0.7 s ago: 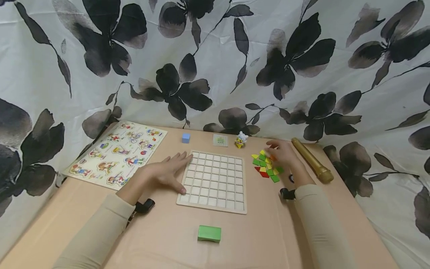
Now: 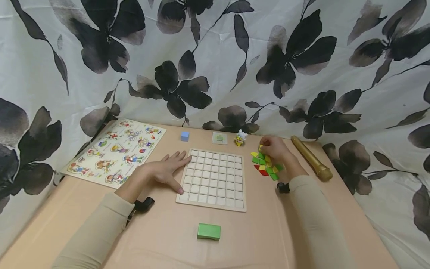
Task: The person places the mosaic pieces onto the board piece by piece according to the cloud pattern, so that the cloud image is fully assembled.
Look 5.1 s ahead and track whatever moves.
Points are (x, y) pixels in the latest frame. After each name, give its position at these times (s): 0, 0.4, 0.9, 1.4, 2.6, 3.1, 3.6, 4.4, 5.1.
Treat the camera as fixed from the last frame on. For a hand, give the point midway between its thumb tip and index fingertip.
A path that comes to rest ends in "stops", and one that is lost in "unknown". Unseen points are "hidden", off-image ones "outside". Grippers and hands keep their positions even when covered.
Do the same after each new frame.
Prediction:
yellow mosaic tile: (261, 149) (230, 147) (208, 159) stops
orange mosaic tile: (272, 155) (272, 155) (272, 155) (272, 155) (272, 155) (273, 154) (267, 142) (217, 159) (216, 161)
right hand: (259, 147) (228, 147) (206, 158) (205, 160) (271, 147) (271, 154) (267, 143) (218, 159) (220, 154)

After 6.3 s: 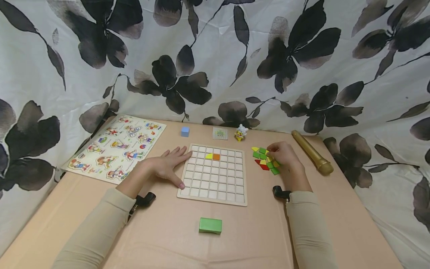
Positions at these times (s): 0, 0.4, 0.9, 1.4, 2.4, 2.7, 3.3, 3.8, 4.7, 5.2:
yellow mosaic tile: (267, 152) (268, 152) (247, 141) (225, 155) (223, 159) stops
yellow mosaic tile: (255, 149) (255, 149) (255, 149) (255, 149) (255, 149) (255, 149) (254, 150) (254, 150) (203, 159) (199, 163)
right hand: (267, 151) (268, 151) (246, 142) (224, 154) (237, 143) (252, 139) (253, 150) (252, 149) (203, 158) (198, 162)

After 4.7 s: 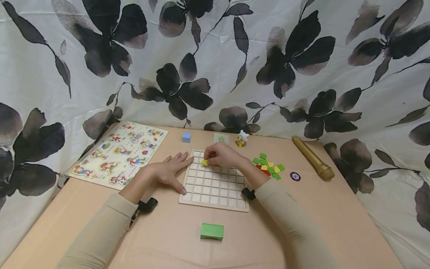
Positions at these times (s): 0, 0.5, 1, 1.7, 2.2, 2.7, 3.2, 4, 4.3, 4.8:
green mosaic tile: (263, 156) (263, 156) (263, 156) (263, 156) (263, 156) (263, 155) (252, 147) (218, 160) (213, 165) (210, 167)
right hand: (205, 162) (200, 166) (201, 162) (247, 143) (259, 153) (262, 154) (252, 145) (218, 161) (213, 167) (209, 169)

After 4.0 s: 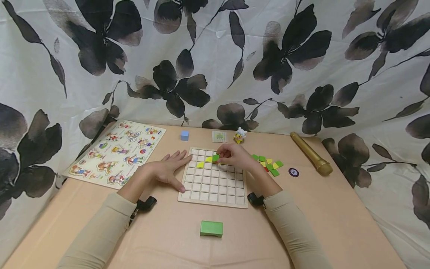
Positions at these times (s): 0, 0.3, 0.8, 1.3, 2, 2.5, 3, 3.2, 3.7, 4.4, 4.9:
green mosaic tile: (216, 158) (211, 163) (208, 165) stops
green mosaic tile: (255, 157) (255, 157) (255, 157) (255, 157) (255, 157) (254, 157) (255, 157) (248, 148) (227, 151) (216, 166) (216, 166)
right hand: (216, 159) (211, 164) (208, 167) (221, 148) (251, 149) (251, 158) (251, 154) (247, 147) (227, 152) (215, 168) (216, 164)

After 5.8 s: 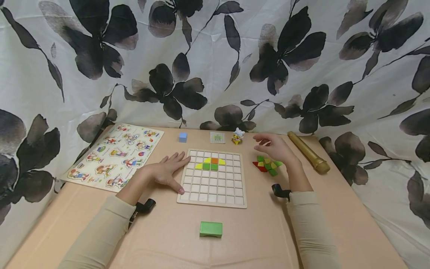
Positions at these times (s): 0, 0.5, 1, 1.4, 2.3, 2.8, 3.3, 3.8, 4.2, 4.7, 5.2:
green mosaic tile: (260, 158) (260, 158) (260, 157) (258, 153) (227, 158) (221, 167) stops
right hand: (253, 143) (258, 154) (257, 159) (258, 150) (227, 159) (220, 169) (223, 163) (248, 144) (268, 150) (273, 166) (273, 167)

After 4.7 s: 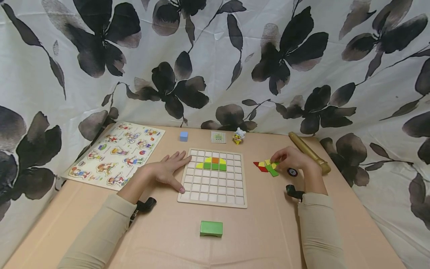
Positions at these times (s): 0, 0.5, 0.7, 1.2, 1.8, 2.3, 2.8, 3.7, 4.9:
yellow mosaic tile: (274, 165) (273, 166) (274, 165) (272, 165) (235, 163) (231, 168) stops
yellow mosaic tile: (267, 162) (267, 162) (267, 162) (267, 162) (267, 162) (267, 162) (267, 162) (267, 162) (257, 152)
right hand: (273, 166) (274, 167) (274, 168) (272, 166) (235, 163) (229, 170) (228, 170) (263, 153) (256, 153)

